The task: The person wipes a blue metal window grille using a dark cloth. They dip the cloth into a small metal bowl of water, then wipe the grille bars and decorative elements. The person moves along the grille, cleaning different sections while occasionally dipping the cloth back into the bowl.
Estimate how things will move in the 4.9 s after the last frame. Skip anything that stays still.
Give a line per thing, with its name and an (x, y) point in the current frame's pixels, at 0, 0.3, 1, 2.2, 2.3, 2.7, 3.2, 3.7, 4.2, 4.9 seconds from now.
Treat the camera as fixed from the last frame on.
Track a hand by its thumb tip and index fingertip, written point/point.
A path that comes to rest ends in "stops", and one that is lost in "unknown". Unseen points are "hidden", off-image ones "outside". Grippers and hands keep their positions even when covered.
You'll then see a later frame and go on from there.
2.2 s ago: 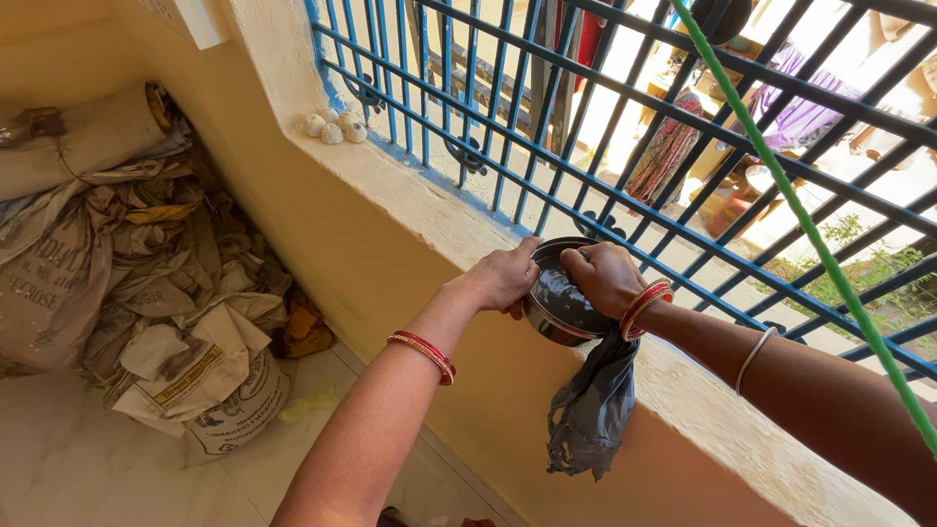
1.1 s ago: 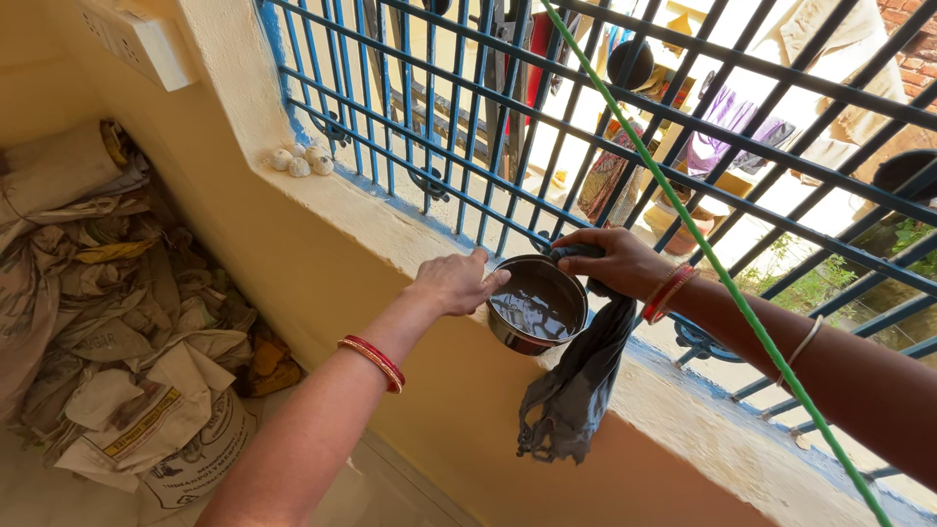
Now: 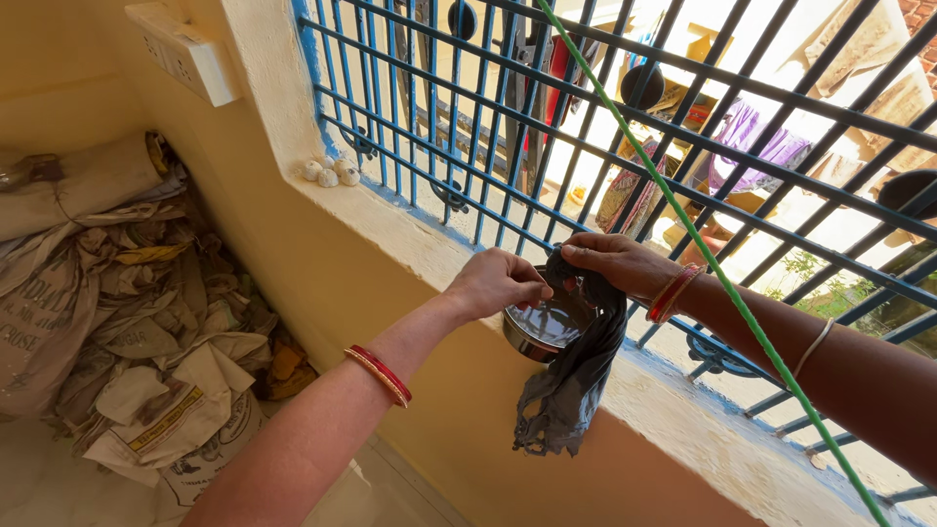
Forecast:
dark grey tattered cloth: (581, 363) (575, 354) (568, 351) (488, 367) (482, 368) (482, 368) (517, 369) (706, 337) (713, 34) outside
left hand: (549, 293)/(540, 297) (547, 297)/(534, 275) (418, 245)/(410, 246) (304, 228)/(313, 233) (306, 242)/(304, 237) (309, 238)/(332, 235) (357, 245)/(366, 247) (397, 235)/(419, 231) (379, 224)/(395, 205) (12, 361)/outside
right hand: (571, 248)/(559, 258) (567, 243)/(555, 248) (555, 237)/(539, 250) (449, 287)/(457, 268) (440, 288)/(446, 268) (435, 296)/(443, 282) (462, 292)/(470, 283) (662, 196)/(669, 197) outside outside

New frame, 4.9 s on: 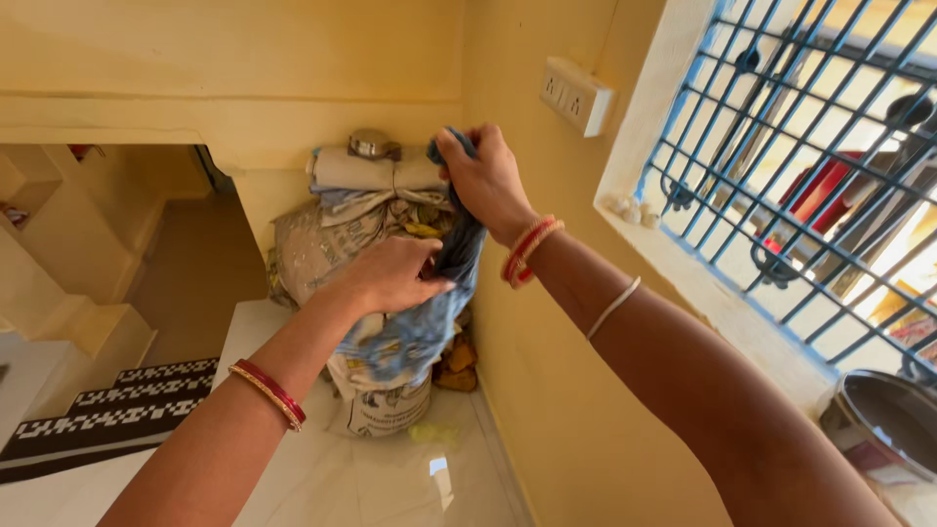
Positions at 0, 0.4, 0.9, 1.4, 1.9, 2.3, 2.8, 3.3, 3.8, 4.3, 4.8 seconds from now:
dark grey tattered cloth: (439, 278) (559, 354) outside outside (745, 410) (733, 320) (726, 345) (720, 347) (709, 346) (758, 341) (755, 360)
left hand: (449, 289)/(436, 267) (545, 363)/(538, 336) (819, 466)/(822, 458) outside (638, 327)/(641, 307) (603, 293)/(603, 276) (601, 288)/(604, 273) (592, 284)/(595, 270) (590, 281)/(595, 267) (613, 288)/(617, 274) (642, 293)/(652, 282)
right hand: (440, 132)/(460, 143) (583, 267)/(598, 258) outside outside (763, 280)/(772, 268) (804, 207)/(801, 184) (785, 231)/(785, 215) (765, 247)/(768, 230) (767, 250)/(766, 236) (855, 231)/(854, 224) (852, 266)/(845, 255)

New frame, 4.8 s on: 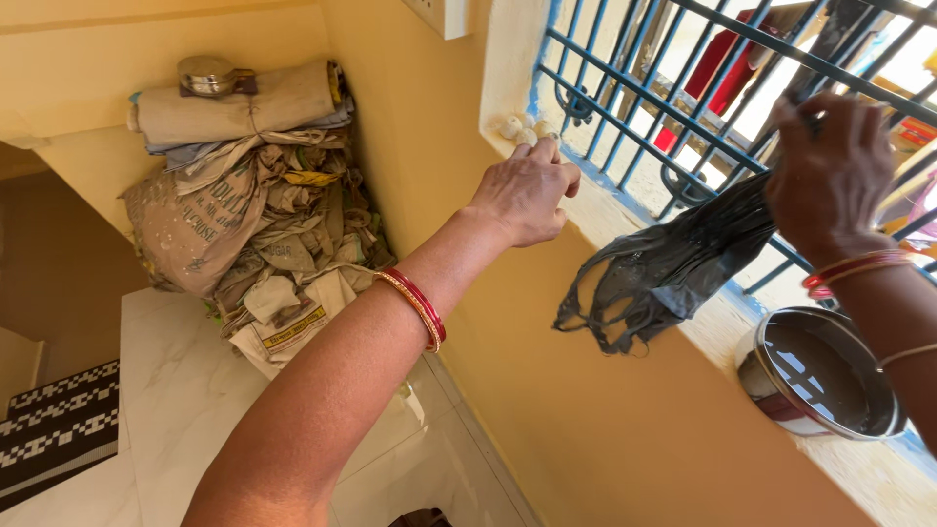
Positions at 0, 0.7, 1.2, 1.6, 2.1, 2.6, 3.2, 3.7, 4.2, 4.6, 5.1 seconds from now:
dark grey tattered cloth: (685, 261) (737, 297) (774, 331) (821, 350) (852, 375) (908, 375) outside outside outside outside outside
left hand: (554, 210)/(565, 194) (626, 220)/(640, 201) (752, 242)/(803, 204) (764, 238)/(863, 212) (818, 292)/(803, 266) (778, 262)/(858, 215) (837, 309)/(815, 283) (812, 331)/(804, 299) outside outside unknown
right hand: (789, 134)/(781, 120) (880, 201)/(878, 184) outside outside outside outside outside outside outside outside unknown

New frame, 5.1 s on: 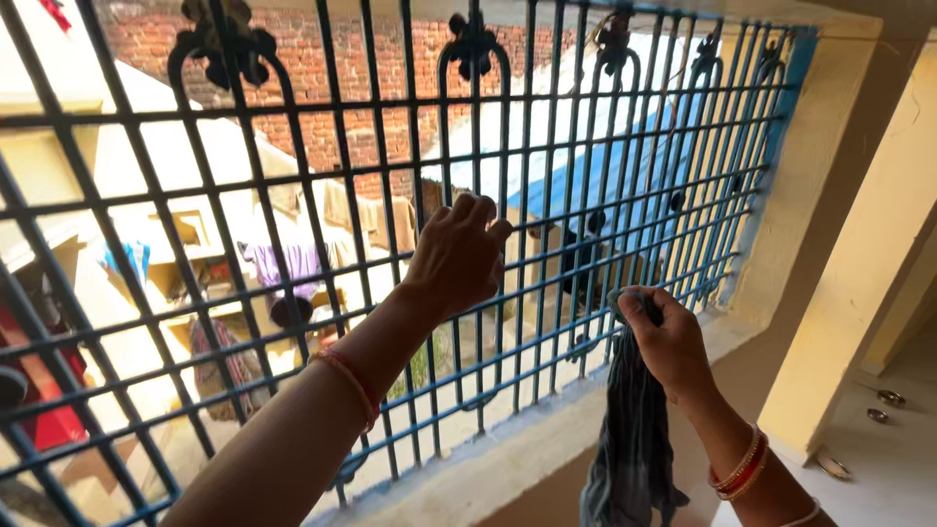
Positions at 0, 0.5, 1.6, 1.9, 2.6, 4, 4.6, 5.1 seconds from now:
dark grey tattered cloth: (632, 432) (592, 282) (582, 246) (580, 251) (571, 254) (546, 280) (512, 266) (496, 263)
left hand: (494, 256)/(499, 232) (509, 229)/(493, 166) (477, 218)/(464, 186) (478, 214)/(464, 185) (494, 210)/(476, 182) (479, 174)/(478, 112) (466, 169)/(451, 104) (471, 179)/(478, 46)
right hand: (627, 303)/(624, 302) (641, 167)/(635, 155) (561, 73)/(566, 56) (537, 97)/(540, 86) (558, 71)/(561, 69) (547, 126)/(562, 134) (509, 117)/(530, 125) (482, 82)/(503, 88)

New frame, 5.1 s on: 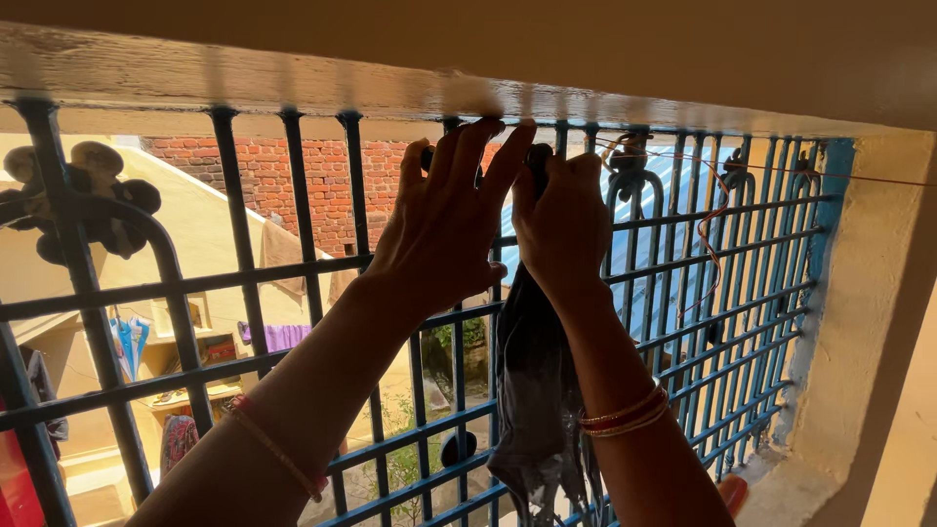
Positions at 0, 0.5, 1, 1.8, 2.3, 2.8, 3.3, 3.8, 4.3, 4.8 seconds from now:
dark grey tattered cloth: (539, 373) (600, 376) (536, 436) (670, 409) (616, 409) (660, 323) (632, 383) (649, 364) (622, 360) (658, 371)
left hand: (509, 274)/(521, 131) (501, 247)/(517, 123) (512, 161)/(510, 129) (565, 226)/(493, 196) (569, 207)/(479, 196) (580, 220)/(487, 197) (563, 210)/(483, 196) stops
right hand: (521, 167)/(544, 173) (580, 173)/(581, 162) (481, 217)/(485, 194) (646, 220)/(647, 203) (609, 239)/(603, 221) (641, 162)/(647, 157) (646, 190)/(655, 190) (635, 148)/(646, 146) (635, 145)/(644, 147) (686, 164)/(693, 162)

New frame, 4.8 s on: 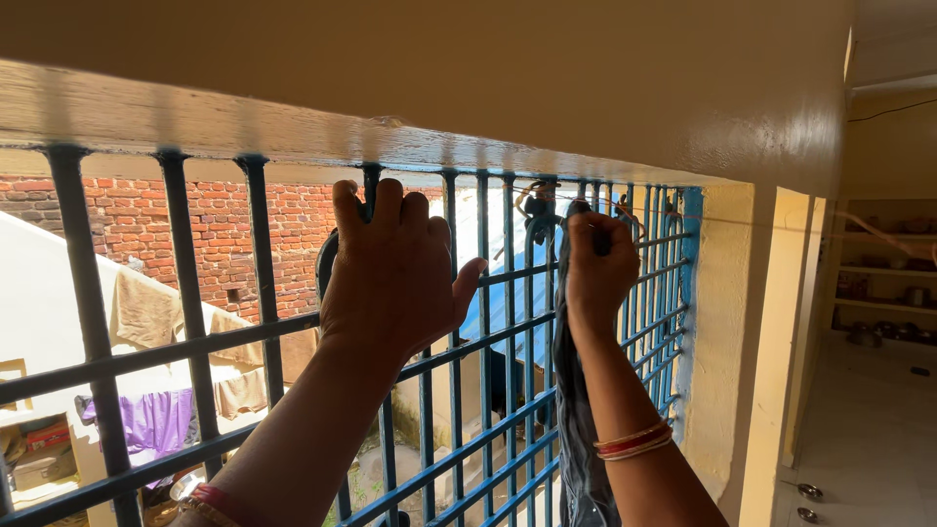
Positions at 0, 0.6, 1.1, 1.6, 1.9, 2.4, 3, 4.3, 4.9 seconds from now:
dark grey tattered cloth: (575, 403) (561, 398) (579, 383) (592, 378) (605, 381) (562, 406) (586, 410) (604, 399) (589, 411)
right hand: (580, 218)/(585, 216) (542, 202)/(542, 194) (602, 225)/(591, 222) (574, 214)/(574, 217) (586, 219)/(586, 231) (562, 229)/(560, 225) (576, 242)/(578, 247) (570, 243)/(561, 231) (569, 259)/(563, 251)

